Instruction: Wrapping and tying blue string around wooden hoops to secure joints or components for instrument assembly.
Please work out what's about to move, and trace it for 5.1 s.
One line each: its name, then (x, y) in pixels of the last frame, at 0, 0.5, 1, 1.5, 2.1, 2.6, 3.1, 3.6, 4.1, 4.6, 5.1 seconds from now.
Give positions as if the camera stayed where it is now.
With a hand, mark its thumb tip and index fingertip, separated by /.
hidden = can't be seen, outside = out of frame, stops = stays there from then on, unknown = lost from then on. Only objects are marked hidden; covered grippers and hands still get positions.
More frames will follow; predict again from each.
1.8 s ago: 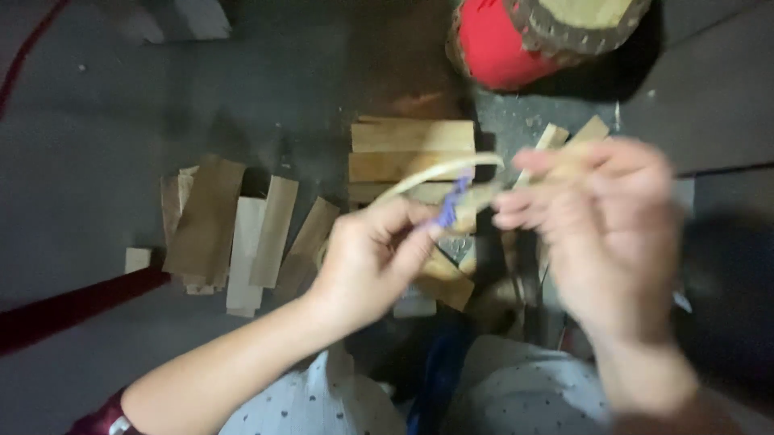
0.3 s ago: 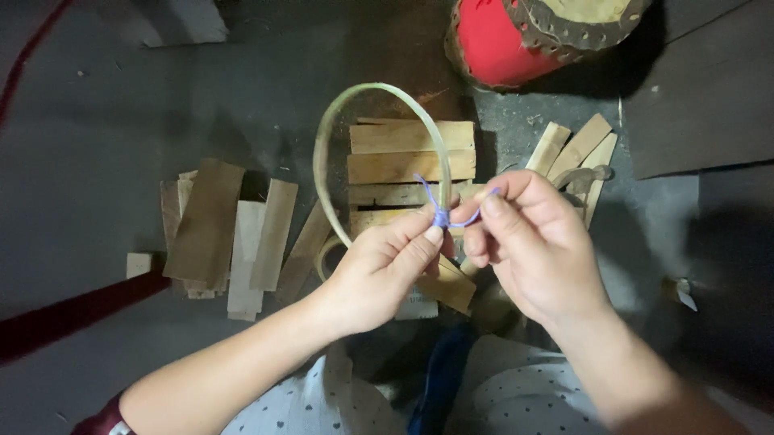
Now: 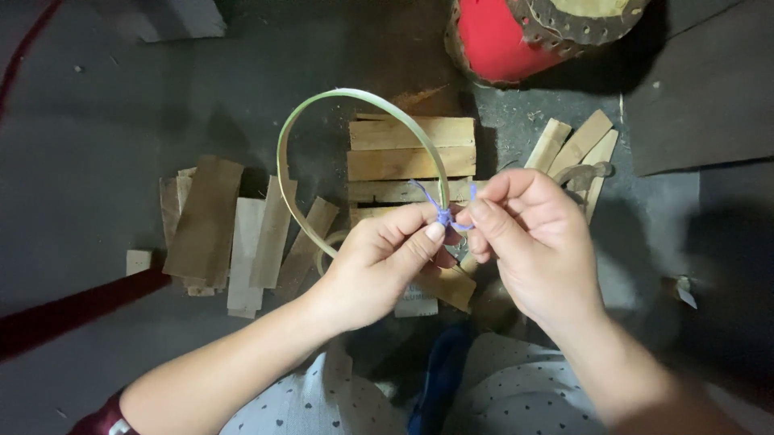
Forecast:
thin wooden hoop: (363, 179) (393, 169) (404, 168) (415, 167) (420, 176) (421, 179) (426, 175) (407, 163) (432, 233) (407, 179) (404, 162)
blue string: (445, 216) (445, 212) (446, 216) (454, 231) (458, 240) (461, 260) (453, 236) (447, 224) (385, 342) (439, 221) (441, 224)
left hand: (441, 231)/(464, 233) (436, 229)/(452, 215) (437, 230)/(455, 215) (444, 243)/(463, 221) (447, 250)/(467, 238) (449, 270)/(471, 257) (443, 249)/(464, 231) (436, 241)/(453, 218) (422, 212)/(438, 208) (429, 236)/(449, 202) (429, 240)/(446, 206)
right hand: (475, 205)/(483, 199) (467, 212)/(483, 201) (472, 224)/(463, 224) (467, 237)/(469, 236) (471, 258)/(493, 223) (472, 270)/(505, 248) (474, 259)/(492, 225) (464, 250)/(464, 231) (396, 324)/(391, 320) (469, 222)/(472, 209) (467, 229)/(468, 235)

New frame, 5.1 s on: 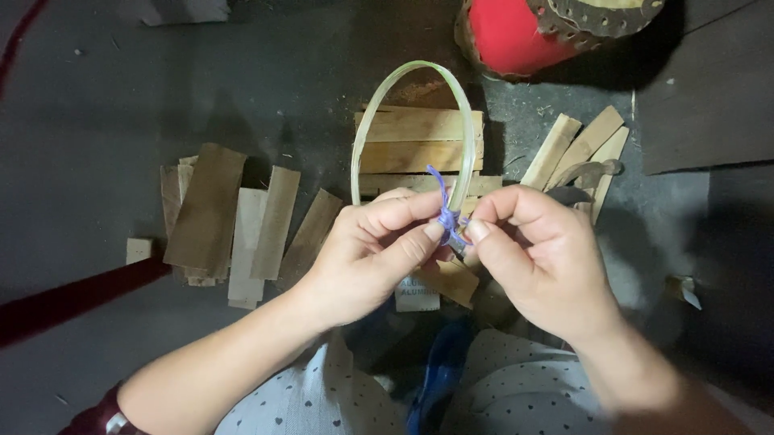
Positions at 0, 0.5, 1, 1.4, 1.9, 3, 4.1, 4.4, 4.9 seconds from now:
thin wooden hoop: (412, 155) (428, 166) (434, 162) (423, 163) (431, 160) (462, 163) (486, 176) (484, 194) (511, 109)
blue string: (449, 220) (457, 227) (463, 227) (456, 232) (456, 235) (452, 236) (456, 243) (446, 247) (495, 172)
left hand: (436, 237)/(455, 202) (446, 242)/(467, 212) (452, 243)/(474, 209) (445, 246)/(466, 215) (448, 253)/(451, 233) (443, 248)/(447, 223) (448, 245)/(449, 229) (438, 232)/(432, 240) (377, 187)/(381, 180)
right hand: (475, 227)/(476, 233) (482, 236)/(481, 234) (481, 237)/(480, 239) (473, 240)/(470, 238) (470, 245)/(504, 220) (463, 236)/(454, 228) (470, 241)/(463, 235) (461, 242)/(455, 249) (523, 174)/(518, 177)

